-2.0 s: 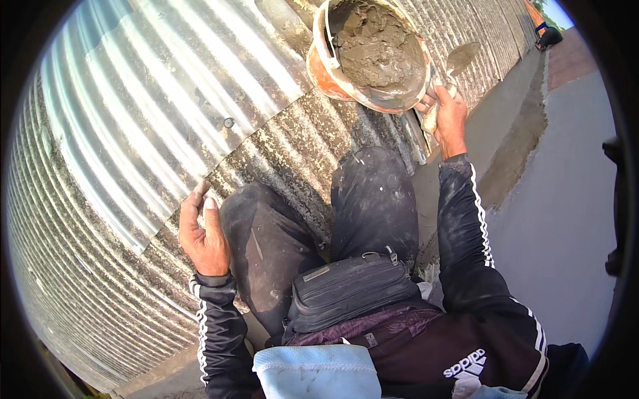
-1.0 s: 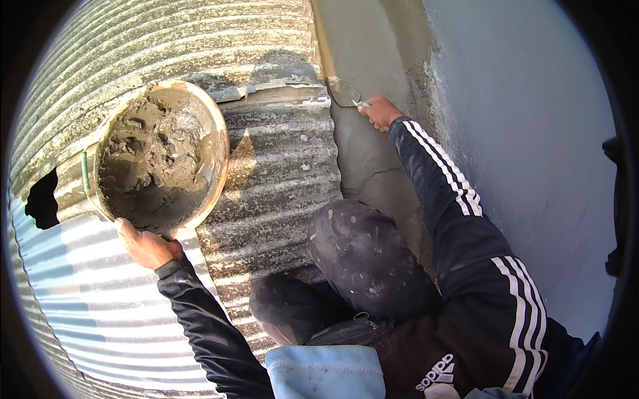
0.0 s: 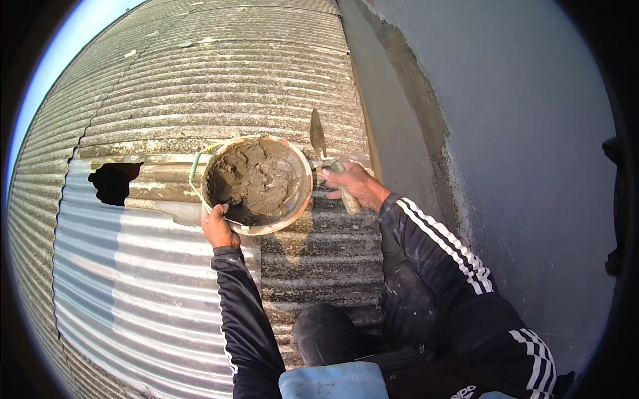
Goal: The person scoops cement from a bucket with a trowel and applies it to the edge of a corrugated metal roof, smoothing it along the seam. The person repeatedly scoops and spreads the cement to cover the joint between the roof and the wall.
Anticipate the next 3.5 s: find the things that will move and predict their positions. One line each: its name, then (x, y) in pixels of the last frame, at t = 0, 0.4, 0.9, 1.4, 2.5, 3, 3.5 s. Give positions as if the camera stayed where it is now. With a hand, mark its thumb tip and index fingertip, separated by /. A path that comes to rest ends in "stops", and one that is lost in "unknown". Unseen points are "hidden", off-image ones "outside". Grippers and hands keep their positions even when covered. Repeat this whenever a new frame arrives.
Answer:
orange bucket of cement: (257, 185) (264, 191) (277, 231) (251, 279) (253, 283) (256, 292) (241, 288)
metal trowel with wooden handle: (326, 162) (316, 156) (337, 183) (312, 246) (248, 276) (332, 238) (408, 230)
left hand: (226, 208)/(217, 194) (232, 217)/(215, 194) (234, 264)/(213, 231) (218, 324)/(191, 293) (195, 307)/(196, 292) (188, 307)/(195, 302) (182, 305)/(177, 301)
right hand: (327, 171)/(326, 170) (311, 168)/(309, 171) (335, 202)/(336, 206) (316, 272)/(312, 263) (257, 275)/(268, 293) (368, 245)/(351, 252) (414, 239)/(411, 238)

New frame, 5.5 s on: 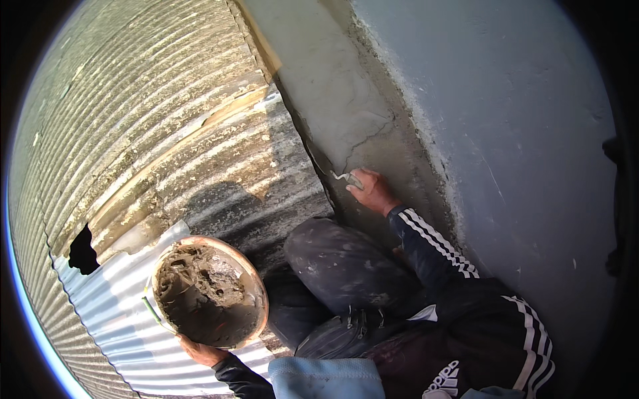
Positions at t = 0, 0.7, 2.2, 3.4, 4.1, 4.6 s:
metal trowel with wooden handle: (337, 177) (312, 149) (265, 183) (304, 110) (303, 102) (307, 127)
right hand: (349, 186)/(353, 176) (330, 162)/(327, 144) (291, 208)/(285, 186) (312, 121)/(317, 111) (313, 111)/(316, 103) (323, 136)/(325, 134)

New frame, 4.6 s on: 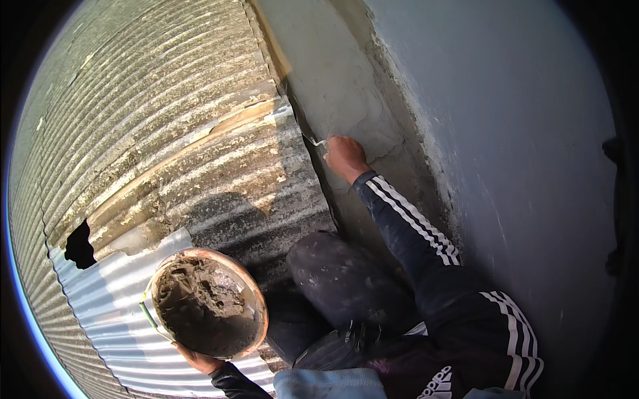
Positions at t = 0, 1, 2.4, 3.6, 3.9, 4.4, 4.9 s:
metal trowel with wooden handle: (316, 143) (319, 113) (224, 311) (374, 187) (348, 199) (349, 218) (337, 194)
right hand: (331, 153)/(333, 151) (333, 117)/(333, 117) (226, 311)/(245, 318) (381, 208)/(377, 195) (365, 210)/(365, 193) (367, 228)/(365, 217) (353, 207)/(355, 197)

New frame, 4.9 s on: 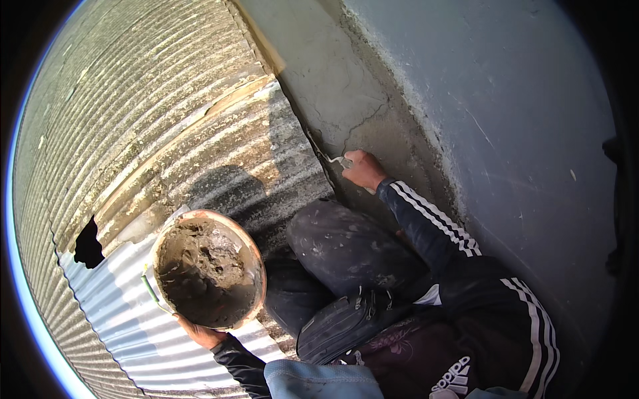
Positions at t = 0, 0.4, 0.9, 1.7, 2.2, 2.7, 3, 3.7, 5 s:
metal trowel with wooden handle: (332, 160) (335, 155) (347, 147) (344, 153) (360, 160) (351, 124) (381, 139) (335, 146) (221, 261)
right hand: (348, 170)/(349, 162) (353, 167)/(353, 158) (362, 156)/(363, 152) (360, 160)/(361, 156) (376, 173)/(376, 166) (361, 137)/(364, 132) (388, 154)/(393, 147) (356, 162)/(357, 152) (241, 265)/(241, 263)

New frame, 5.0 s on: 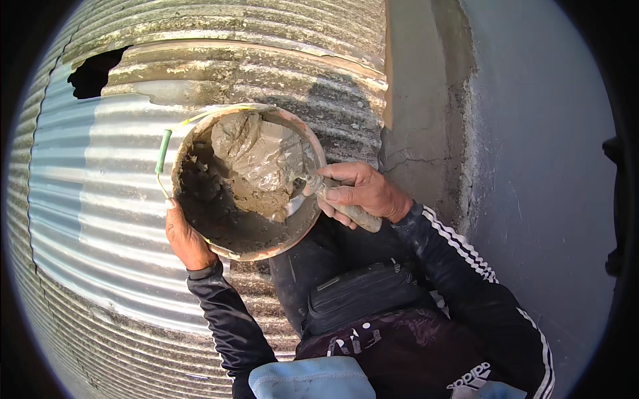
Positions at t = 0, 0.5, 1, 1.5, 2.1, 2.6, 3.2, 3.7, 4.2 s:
orange bucket of cement: (249, 183) (237, 184) (235, 185) (233, 185) stops
metal trowel with wooden handle: (300, 177) (434, 199) (410, 211) (415, 208) (403, 195) (391, 190) (414, 196) (409, 190) (423, 202)
left hand: (170, 202)/(186, 187) (161, 209)/(169, 195) (159, 209)/(172, 193) (158, 208)/(171, 194) (158, 207)/(171, 193) (159, 207)/(173, 192) (156, 210)/(167, 194) stops
right hand: (330, 193)/(314, 193) (436, 212)/(438, 207) (407, 225)/(416, 222) (410, 221)/(415, 221) (401, 210)/(407, 207) (398, 204)/(401, 201) (410, 209)/(415, 209) (408, 204)/(413, 205) (413, 215)/(419, 216)

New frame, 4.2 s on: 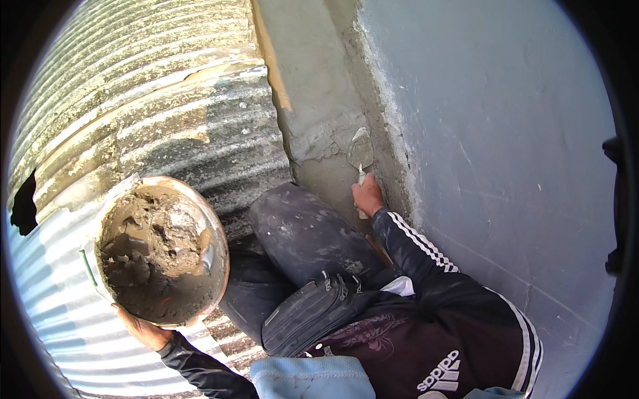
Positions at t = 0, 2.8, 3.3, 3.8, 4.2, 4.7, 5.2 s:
orange bucket of cement: (161, 251) (162, 251) (164, 250) (171, 250) (172, 255) stops
metal trowel with wooden handle: (360, 168) (173, 210) (164, 205) (321, 95) (349, 81) (350, 68) (353, 52)
left hand: (116, 308)/(120, 287) (118, 290)/(118, 273) (120, 292)/(123, 275) (122, 304)/(120, 292) (127, 308)/(120, 296) (131, 312)/(121, 301) (132, 313)/(121, 303)
right hand: (354, 186)/(363, 183) (194, 231)/(207, 218) (193, 213)/(179, 199) (321, 113)/(330, 106) (337, 86)/(340, 91) (339, 70)/(339, 74) (345, 52)/(343, 56)

